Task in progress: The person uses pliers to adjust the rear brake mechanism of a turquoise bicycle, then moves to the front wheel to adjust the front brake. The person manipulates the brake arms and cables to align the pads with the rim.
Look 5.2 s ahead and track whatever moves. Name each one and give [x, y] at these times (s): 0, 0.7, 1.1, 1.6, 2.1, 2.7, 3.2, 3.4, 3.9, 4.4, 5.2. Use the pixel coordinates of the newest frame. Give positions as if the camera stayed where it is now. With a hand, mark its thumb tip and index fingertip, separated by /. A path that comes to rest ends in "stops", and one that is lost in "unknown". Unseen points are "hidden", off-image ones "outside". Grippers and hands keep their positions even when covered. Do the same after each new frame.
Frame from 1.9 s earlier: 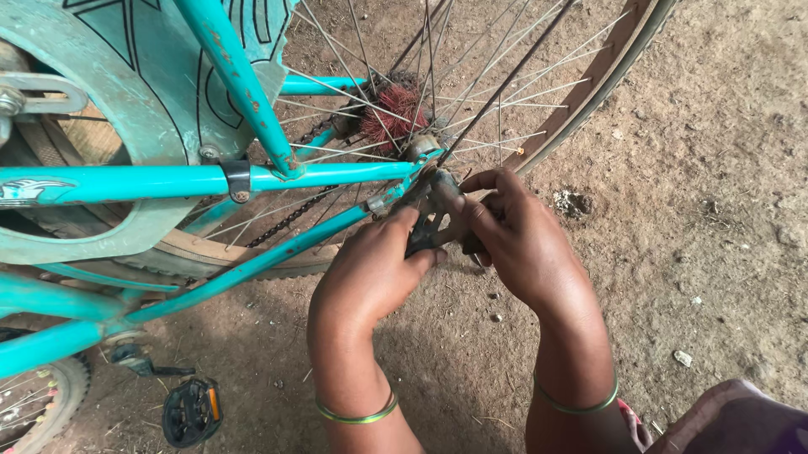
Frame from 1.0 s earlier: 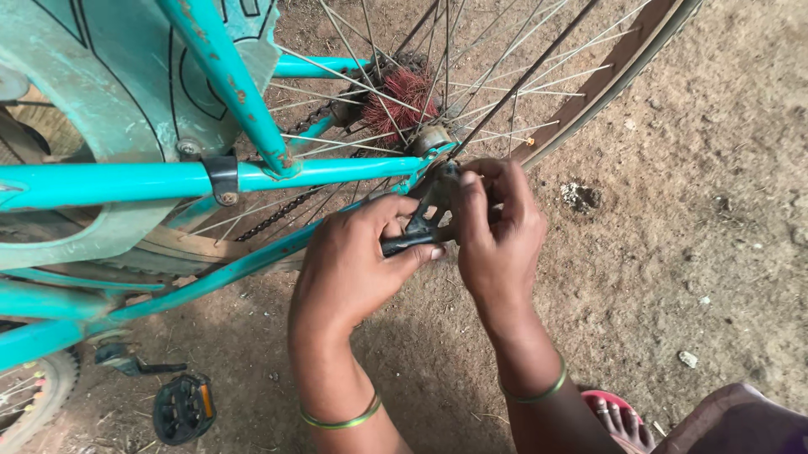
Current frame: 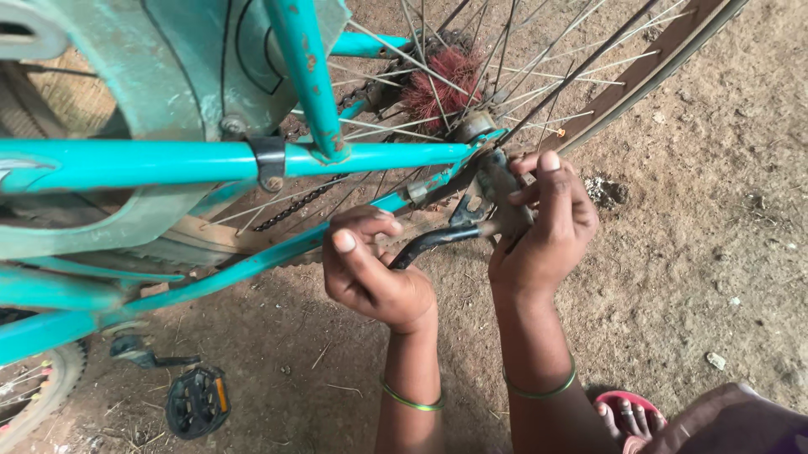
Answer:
metal multi-socket wrench with bent black handle: [470, 228] [469, 227] [469, 234] [462, 233] [488, 201] [537, 193] [548, 194] [542, 195] [528, 210] [503, 207] [519, 209]
left hand: [337, 235]/[381, 230] [350, 203]/[387, 216] [355, 202]/[393, 216] [407, 191]/[427, 231] [478, 185]/[459, 189] [560, 152]/[529, 168] [536, 229]/[498, 268] [558, 239]/[522, 256] [530, 249]/[497, 252] [554, 221]/[507, 239] [338, 214]/[346, 217]
right hand: [556, 164]/[527, 187] [549, 174]/[514, 193] [552, 177]/[518, 197] [537, 180]/[508, 205] [556, 175]/[531, 200] [522, 201]/[533, 152] [632, 139]/[622, 132] [621, 141]/[616, 135] [588, 198]/[589, 190] [504, 231]/[520, 240] [498, 168]/[492, 242]

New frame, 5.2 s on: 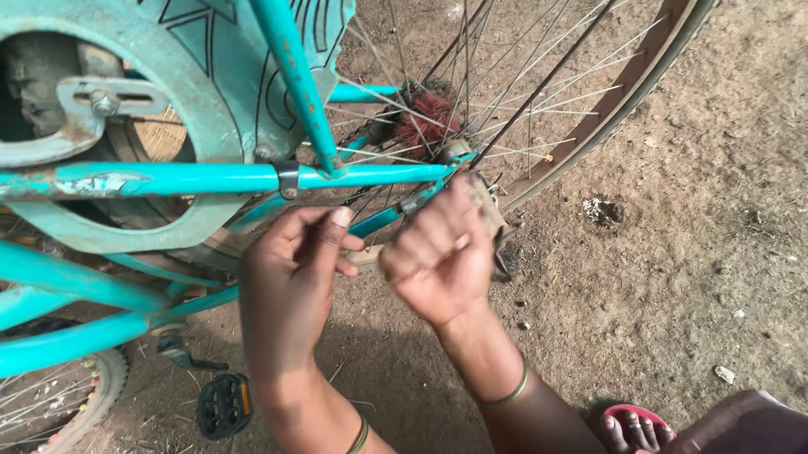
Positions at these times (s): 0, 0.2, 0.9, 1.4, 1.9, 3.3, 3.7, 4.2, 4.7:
metal multi-socket wrench with bent black handle: [484, 212] [464, 202] [490, 217] [492, 210] [505, 200] [484, 230] [485, 228] [508, 237] [493, 244]
left hand: [344, 216]/[351, 220] [403, 240]/[409, 223] [486, 234]/[496, 216] [487, 219]/[496, 209] [481, 195]/[488, 195] [410, 171]/[427, 196] [335, 156]/[357, 161] [306, 211]/[320, 211] [376, 179]/[383, 177]
right hand: [467, 181]/[464, 238] [527, 154]/[529, 221] [530, 203]/[477, 230] [534, 239]/[503, 234] [523, 142]/[520, 123] [487, 245]/[508, 236] [484, 228]/[506, 227] [530, 241]/[490, 265] [479, 246]/[447, 277]

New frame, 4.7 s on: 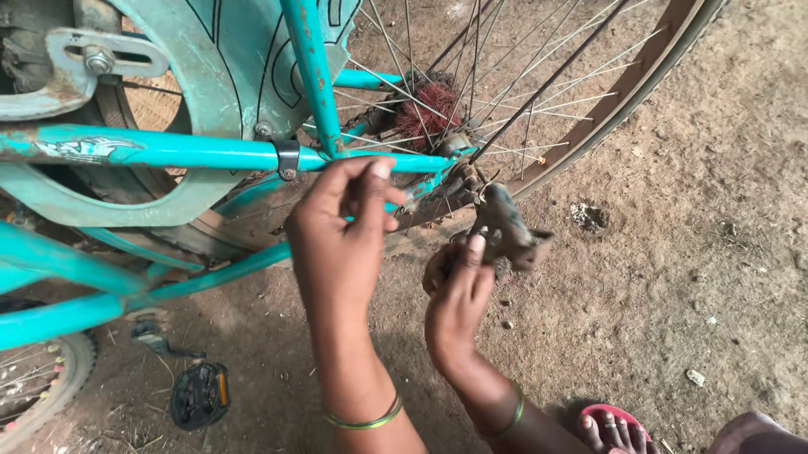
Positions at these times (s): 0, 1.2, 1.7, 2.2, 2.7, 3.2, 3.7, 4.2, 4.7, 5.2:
metal multi-socket wrench with bent black handle: [495, 240] [468, 223] [455, 224] [458, 227] [453, 227] [457, 227] [430, 231] [420, 231] [443, 232] [450, 227]
left hand: [384, 166]/[391, 164] [437, 228]/[407, 222] [430, 234]/[419, 233] [428, 236]/[420, 229] [434, 233]/[422, 228] [438, 230]/[423, 222] [398, 203]/[408, 221] [391, 198]/[391, 208] [400, 200]/[398, 220] [411, 208]/[420, 244]
right hand: [481, 241]/[446, 270] [461, 208]/[416, 203] [544, 234]/[506, 244] [706, 136]/[632, 136] [621, 118]/[569, 135] [556, 140]/[522, 154] [416, 252]/[408, 217] [412, 220]/[421, 216] [470, 207]/[483, 186] [473, 215]/[496, 228]

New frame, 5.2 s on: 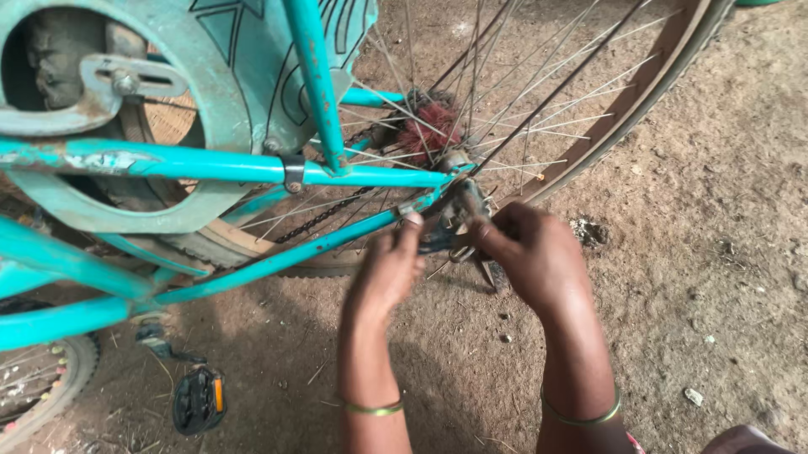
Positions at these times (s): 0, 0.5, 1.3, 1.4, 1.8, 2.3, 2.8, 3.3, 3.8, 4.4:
metal multi-socket wrench with bent black handle: [448, 237] [479, 244] [499, 251] [487, 250] [462, 238] [451, 237] [452, 237] [516, 242] [474, 239] [458, 239]
left hand: [411, 218]/[420, 254] [453, 245]/[472, 276] [469, 250]/[491, 281] [458, 252]/[482, 275] [416, 230]/[439, 263] [404, 208]/[418, 226] [405, 206]/[417, 228] [492, 242]/[515, 267] [451, 241]/[472, 267] [416, 218]/[431, 238]
right hand: [470, 226]/[494, 239] [508, 228]/[520, 232] [501, 209]/[517, 202] [487, 209]/[506, 203] [474, 191]/[490, 202] [492, 193]/[492, 199] [497, 199]/[495, 206] [547, 182]/[545, 185] [505, 192]/[505, 196] [516, 198]/[505, 206]

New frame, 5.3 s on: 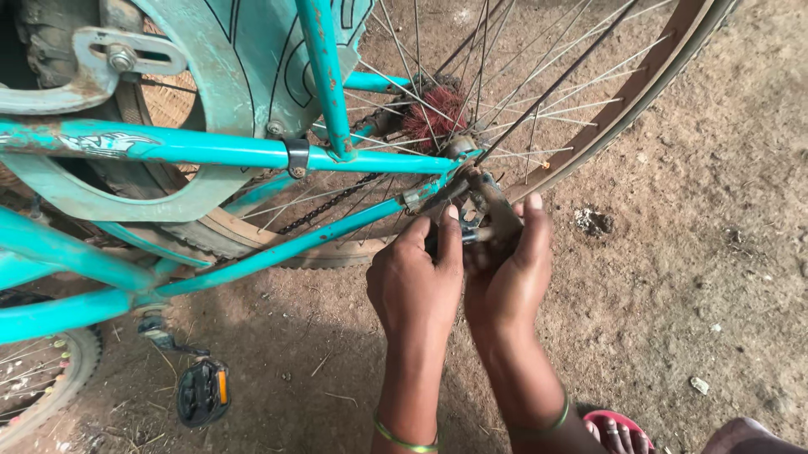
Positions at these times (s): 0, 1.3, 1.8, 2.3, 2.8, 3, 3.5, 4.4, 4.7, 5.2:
metal multi-socket wrench with bent black handle: [477, 231] [492, 219] [467, 224] [518, 224] [416, 282] [439, 279] [407, 253] [438, 261] [449, 250] [461, 235]
left hand: [454, 211]/[441, 224] [285, 170]/[311, 178] [290, 167]/[305, 168] [392, 231]/[381, 248] [385, 259]/[390, 261] [396, 274]/[408, 273] [407, 268]/[410, 256] [445, 260]/[446, 261] [453, 252]/[453, 257] [468, 240]/[469, 242]
right hand: [538, 203]/[511, 207] [504, 200]/[536, 174] [475, 211]/[499, 181] [518, 194]/[537, 170] [412, 283]/[432, 262] [421, 259]/[453, 256] [429, 229]/[440, 225] [544, 192]/[530, 200] [532, 193]/[524, 201] [538, 186]/[526, 192]

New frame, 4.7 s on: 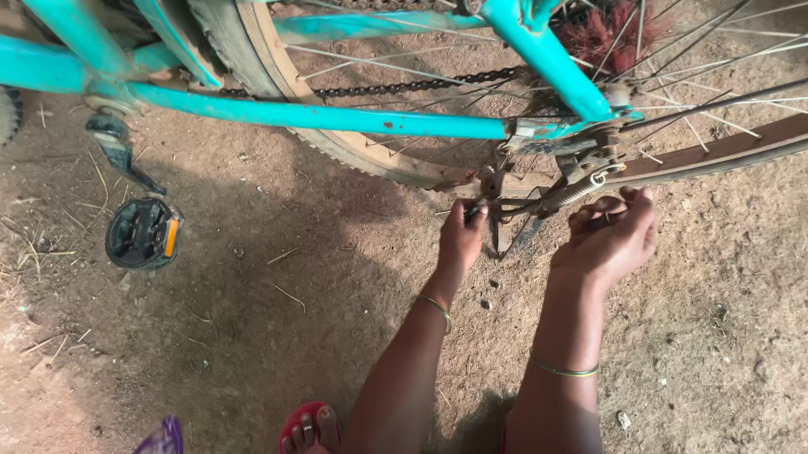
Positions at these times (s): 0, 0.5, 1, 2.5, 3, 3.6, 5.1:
metal multi-socket wrench with bent black handle: [480, 204] [498, 194] [493, 193] [524, 187] [489, 190] [442, 179] [516, 179]
left hand: [485, 208]/[479, 212] [504, 203]/[501, 206] [490, 203]/[482, 204] [522, 178]/[524, 200] [491, 193]/[478, 201] [452, 173]/[454, 202] [500, 182]/[513, 201]
right hand: [646, 191]/[625, 194] [658, 186]/[634, 186] [669, 185]/[645, 188] [705, 205]/[679, 207] [680, 178]/[652, 183] [645, 163]/[620, 173] [679, 169]/[653, 178]

